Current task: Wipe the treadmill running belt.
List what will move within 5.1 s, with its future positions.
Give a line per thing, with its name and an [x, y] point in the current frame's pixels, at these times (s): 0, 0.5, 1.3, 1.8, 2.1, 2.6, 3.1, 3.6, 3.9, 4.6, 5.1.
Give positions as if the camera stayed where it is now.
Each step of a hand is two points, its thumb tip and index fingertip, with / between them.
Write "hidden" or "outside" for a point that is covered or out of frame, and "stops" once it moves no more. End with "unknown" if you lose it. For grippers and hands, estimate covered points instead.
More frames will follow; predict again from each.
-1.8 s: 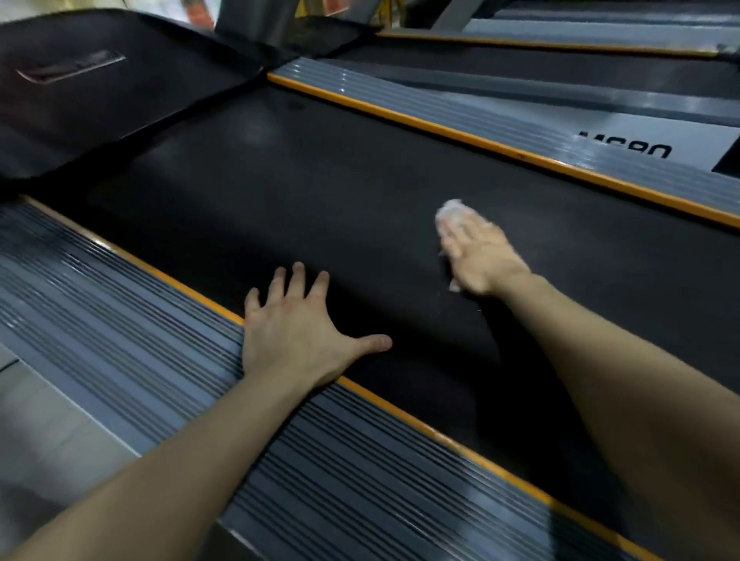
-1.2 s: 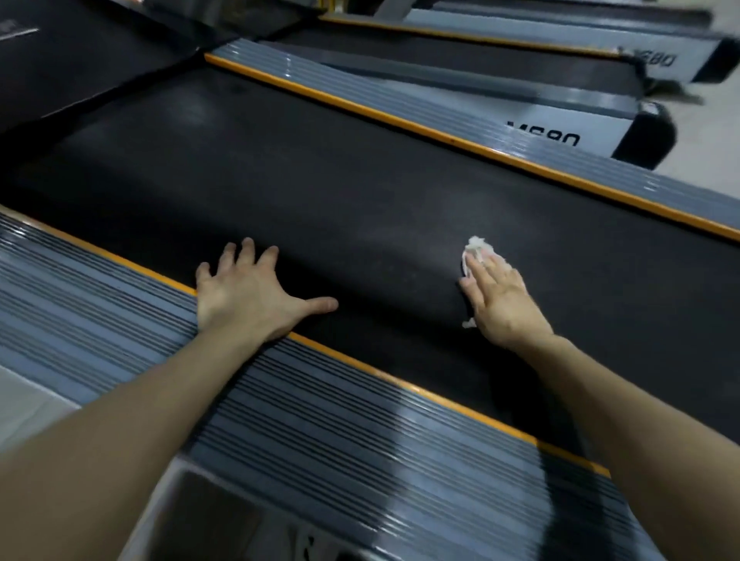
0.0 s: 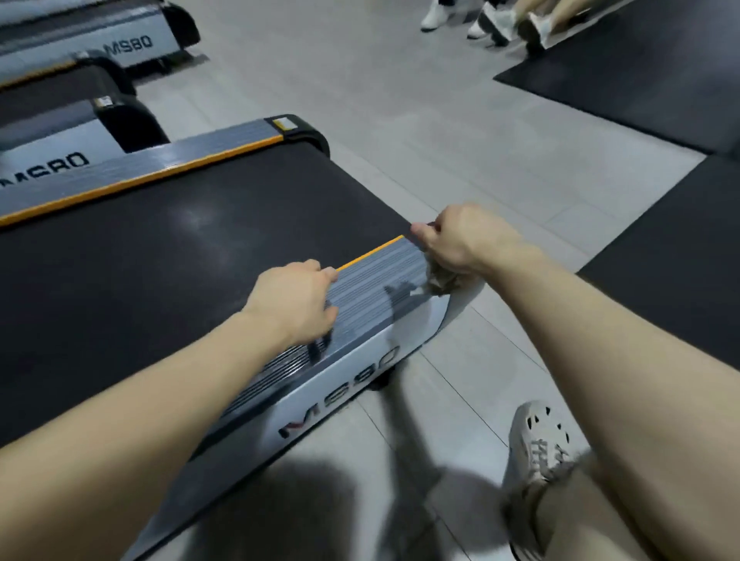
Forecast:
crumpled white cleaning wipe: [441, 275] [479, 231] [482, 178] [458, 73] outside outside outside outside outside outside outside
left hand: [339, 303]/[334, 279] [406, 290]/[424, 229] [406, 285]/[428, 230] [443, 105]/[429, 107] outside outside outside outside outside outside outside
right hand: [419, 227]/[450, 249] [489, 222]/[496, 229] [506, 178]/[483, 170] [480, 74]/[458, 68] outside outside outside outside outside outside outside

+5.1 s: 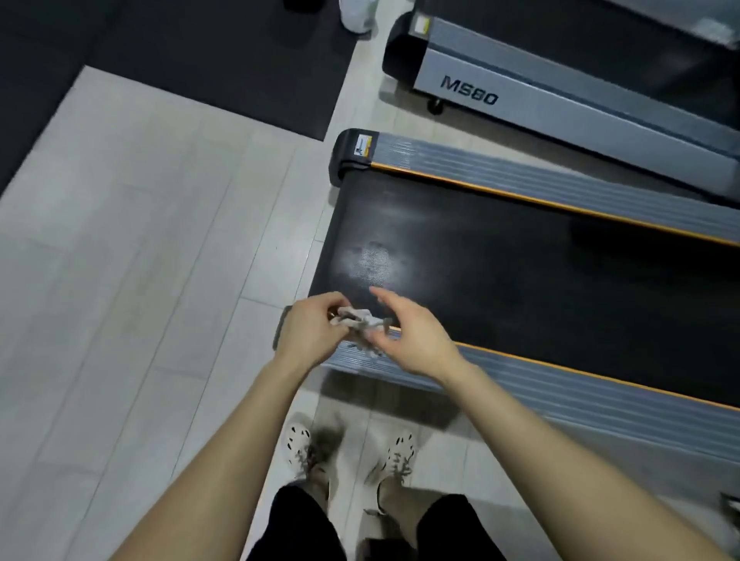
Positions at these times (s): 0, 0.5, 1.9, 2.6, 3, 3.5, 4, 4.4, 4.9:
crumpled white cleaning wipe: [360, 320] [384, 316] [365, 298] [359, 309] [357, 307] [374, 264] [460, 264] [457, 277] [486, 278]
left hand: [352, 330]/[351, 318] [363, 345]/[361, 326] [365, 329]/[342, 318] [363, 328]/[341, 317] [362, 327]/[340, 317] [365, 327]/[347, 316] [365, 327]/[352, 318] [427, 339]/[408, 323] [425, 338]/[406, 324]
right hand: [370, 332]/[372, 288] [395, 315]/[379, 306] [372, 293]/[365, 293] [355, 306]/[350, 309] [363, 303]/[355, 304] [382, 265]/[376, 260] [461, 269]/[464, 265] [460, 283]/[460, 277] [488, 280]/[489, 277]

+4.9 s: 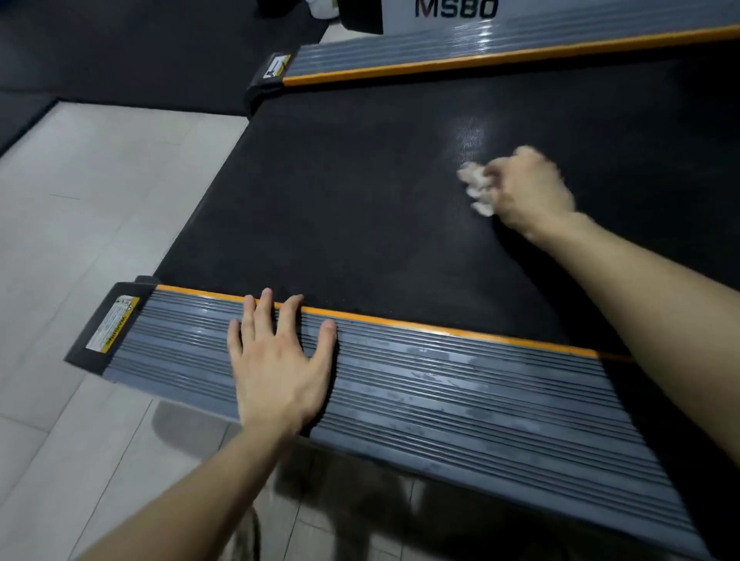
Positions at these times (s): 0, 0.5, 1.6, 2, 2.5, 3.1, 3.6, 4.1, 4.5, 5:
crumpled white cleaning wipe: [479, 189] [560, 184] [319, 246] [585, 195] outside outside outside [676, 206] [473, 295] [657, 279]
left hand: [326, 318]/[299, 296] [324, 317]/[301, 296] [324, 320]/[300, 298] [326, 317]/[300, 297] [337, 322]/[326, 304] [492, 347]/[454, 322] [486, 348]/[453, 327] [488, 347]/[456, 327] [485, 345]/[450, 325] [486, 342]/[449, 320]
right hand: [483, 189]/[488, 186] [558, 187]/[569, 184] [337, 254]/[329, 249] [583, 221]/[603, 209] outside outside outside [687, 225]/[712, 222] [502, 310]/[495, 307] [698, 313]/[685, 301]

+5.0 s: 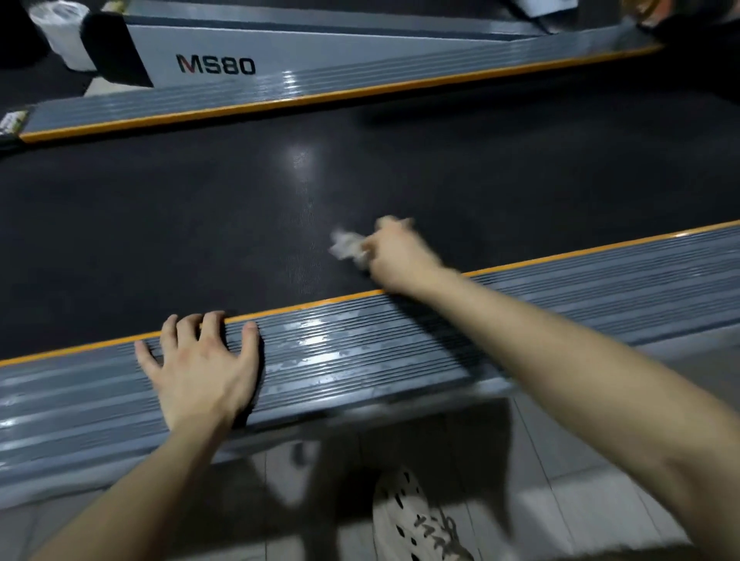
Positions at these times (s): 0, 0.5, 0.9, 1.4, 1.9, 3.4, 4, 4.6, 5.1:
crumpled white cleaning wipe: [349, 246] [465, 220] [477, 218] [421, 236] [429, 222] [462, 233] [492, 162] [603, 165] [589, 206]
left hand: [245, 323]/[224, 319] [361, 306]/[344, 292] [397, 302]/[376, 303] [400, 302]/[377, 298] [398, 304]/[373, 294] [482, 265]/[456, 266] [481, 265]/[456, 266] [484, 265]/[457, 267] [486, 264]/[461, 269]
right hand: [373, 261]/[371, 256] [470, 226]/[472, 217] [481, 228]/[476, 227] [427, 256]/[416, 243] [439, 233]/[432, 227] [480, 245]/[465, 243] [501, 179]/[501, 169] [604, 188]/[615, 184] [597, 225]/[596, 219]

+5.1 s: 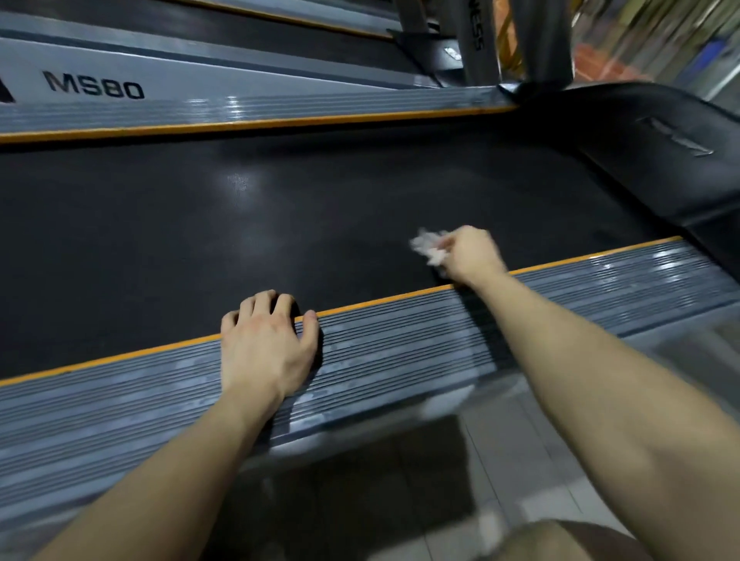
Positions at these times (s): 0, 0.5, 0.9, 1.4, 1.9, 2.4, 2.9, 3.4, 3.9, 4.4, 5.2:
crumpled white cleaning wipe: [430, 248] [355, 268] [475, 243] [458, 254] [441, 214] [538, 189] [587, 212] [527, 210] [514, 201] [498, 241] [522, 249]
left hand: [309, 310]/[296, 313] [301, 317]/[285, 328] [298, 321]/[283, 333] [433, 273]/[398, 264] [428, 273]/[398, 269] [419, 271]/[394, 263] [448, 260]/[412, 259] [498, 255]/[470, 249] [498, 253]/[470, 245] [492, 258]/[471, 247] [491, 260]/[468, 246]
right hand: [437, 266]/[439, 260] [359, 277]/[357, 274] [471, 267]/[471, 253] [477, 263]/[462, 258] [455, 227]/[446, 218] [540, 199]/[549, 200] [595, 225]/[594, 221] [542, 217]/[544, 204] [528, 205]/[520, 192] [505, 251]/[510, 238] [534, 260]/[519, 247]

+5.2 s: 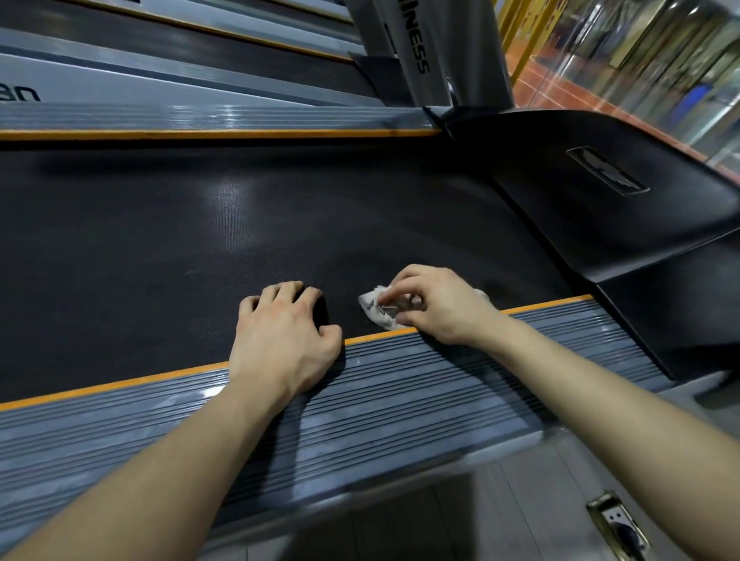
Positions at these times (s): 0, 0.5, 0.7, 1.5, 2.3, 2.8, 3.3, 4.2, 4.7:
crumpled white cleaning wipe: [384, 307] [390, 267] [469, 205] [391, 280] [466, 288] [360, 253] [365, 275] [445, 282] [430, 298]
right hand: [398, 320]/[380, 303] [415, 272]/[389, 256] [476, 211]/[462, 189] [404, 298]/[385, 279] [477, 300]/[465, 297] [370, 253]/[363, 246] [381, 288]/[364, 282] [458, 292]/[460, 287] [442, 314]/[437, 299]

